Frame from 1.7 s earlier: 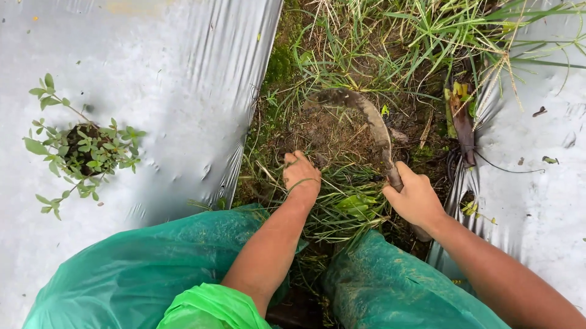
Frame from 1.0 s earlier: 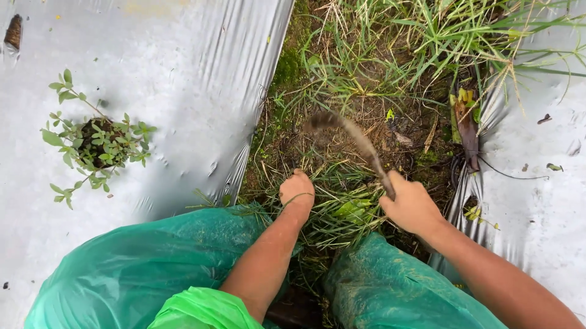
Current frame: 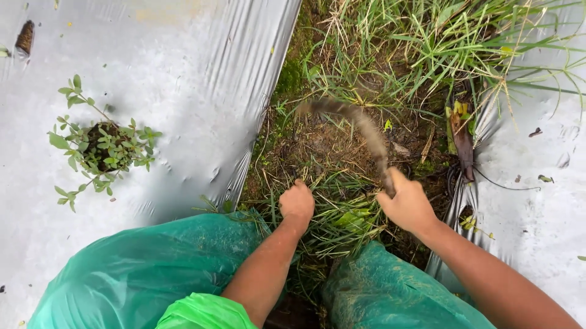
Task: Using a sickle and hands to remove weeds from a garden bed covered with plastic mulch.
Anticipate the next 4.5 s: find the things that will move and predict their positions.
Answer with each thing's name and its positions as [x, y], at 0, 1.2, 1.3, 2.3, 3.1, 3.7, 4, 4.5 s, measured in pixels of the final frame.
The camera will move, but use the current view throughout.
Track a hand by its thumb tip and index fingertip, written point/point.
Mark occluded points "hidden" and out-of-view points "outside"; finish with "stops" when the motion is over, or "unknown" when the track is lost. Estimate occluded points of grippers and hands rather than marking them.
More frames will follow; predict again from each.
curved sickle with wooden handle: [378, 150] [352, 183] [353, 184] [378, 152] [378, 159] [355, 184] [356, 188] [372, 176]
right hand: [381, 198]/[381, 195] [380, 213]/[382, 213] [380, 215]/[382, 214] [379, 195]/[382, 198] [379, 207]/[378, 205] [387, 214]/[387, 211] [379, 219]/[379, 215] [389, 224]/[389, 226]

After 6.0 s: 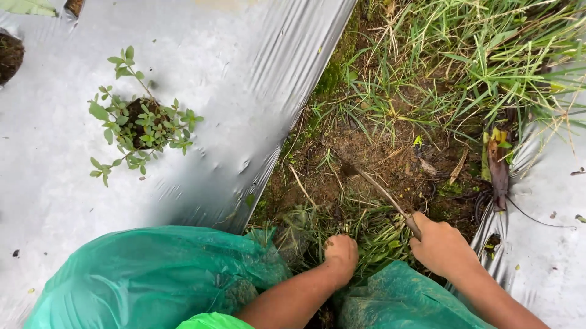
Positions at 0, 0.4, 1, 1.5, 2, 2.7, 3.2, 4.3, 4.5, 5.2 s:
curved sickle with wooden handle: [385, 195] [446, 179] [406, 191] [406, 206] [459, 152] [473, 175] [439, 168] [435, 165] [441, 178] [443, 158]
pile of cut grass: [353, 236] [371, 221] stops
small tuft of grassy weeds: [374, 106] [374, 106] [374, 106] [374, 106] [374, 106] [370, 91] [357, 92] [348, 104] [335, 106] [349, 108]
left hand: [342, 254]/[343, 261] [348, 190]/[351, 194] [339, 188]/[334, 197] [333, 195]/[327, 203] [392, 166]/[389, 162] [391, 118]/[391, 110] [393, 109]/[385, 109] [380, 118]/[374, 123] [369, 117]/[363, 122] [388, 125]/[390, 105]
right hand: [415, 243]/[414, 235] [450, 233]/[460, 235] [413, 228]/[420, 236] [421, 250]/[427, 258] [434, 186]/[434, 193] [439, 201]/[429, 208] [423, 187]/[416, 196] [423, 187]/[418, 196] [429, 205]/[429, 216] [416, 181]/[407, 181]

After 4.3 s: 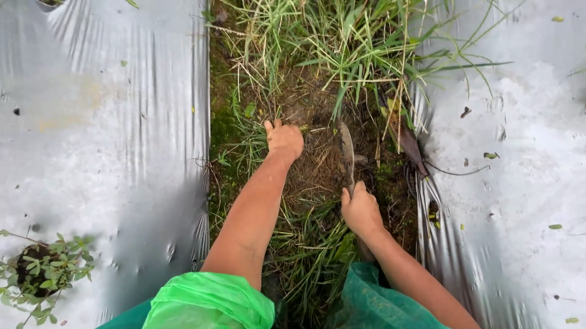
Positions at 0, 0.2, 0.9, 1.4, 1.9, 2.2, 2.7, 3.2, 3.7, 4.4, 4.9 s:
curved sickle with wooden handle: [348, 163] [358, 173] [345, 158] [328, 136] [321, 154] [318, 135] [336, 140] [327, 154] [301, 160] [319, 192] [350, 162]
small tuft of grassy weeds: [254, 139] [245, 145] [248, 148] [257, 161] [260, 166] [262, 167] [259, 176] [235, 179] [255, 178] [264, 194] hidden
left hand: [292, 135]/[291, 141] [283, 139]/[281, 145] [295, 143]/[288, 123] [255, 128]/[251, 132] [251, 132]/[250, 136] [250, 135]/[251, 140] [252, 160]/[249, 157] [263, 151]/[253, 141] [248, 150]/[244, 152] [278, 215]/[271, 216] [257, 143]/[253, 138]
right hand: [347, 190]/[349, 198] [358, 205]/[366, 213] [331, 191]/[325, 193] [321, 163]/[312, 174] [316, 175]/[312, 190] [315, 155]/[311, 170] [324, 163]/[319, 176] [327, 185]/[327, 202] [303, 182]/[308, 187] [329, 219]/[335, 219] [346, 194]/[349, 206]

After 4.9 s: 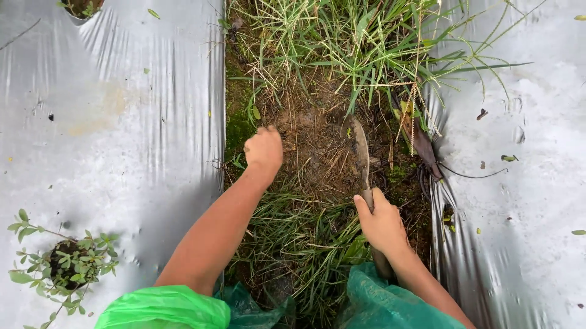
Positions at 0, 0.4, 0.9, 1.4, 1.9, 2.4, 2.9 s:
curved sickle with wooden handle: [363, 164] [336, 158] [315, 159] [314, 163] [334, 186] [337, 181] [357, 170]
left hand: [271, 146]/[267, 141] [262, 142]/[259, 143] [261, 143]/[259, 147] [260, 147]/[257, 151] [258, 172]/[258, 159] [270, 170]/[267, 168] [250, 125]/[257, 125]
right hand: [359, 197]/[363, 209] [334, 189]/[332, 200] [316, 191]/[320, 190] [319, 191]/[323, 188] [341, 220]/[340, 226] [341, 215]/[343, 214] [349, 202]/[353, 216]

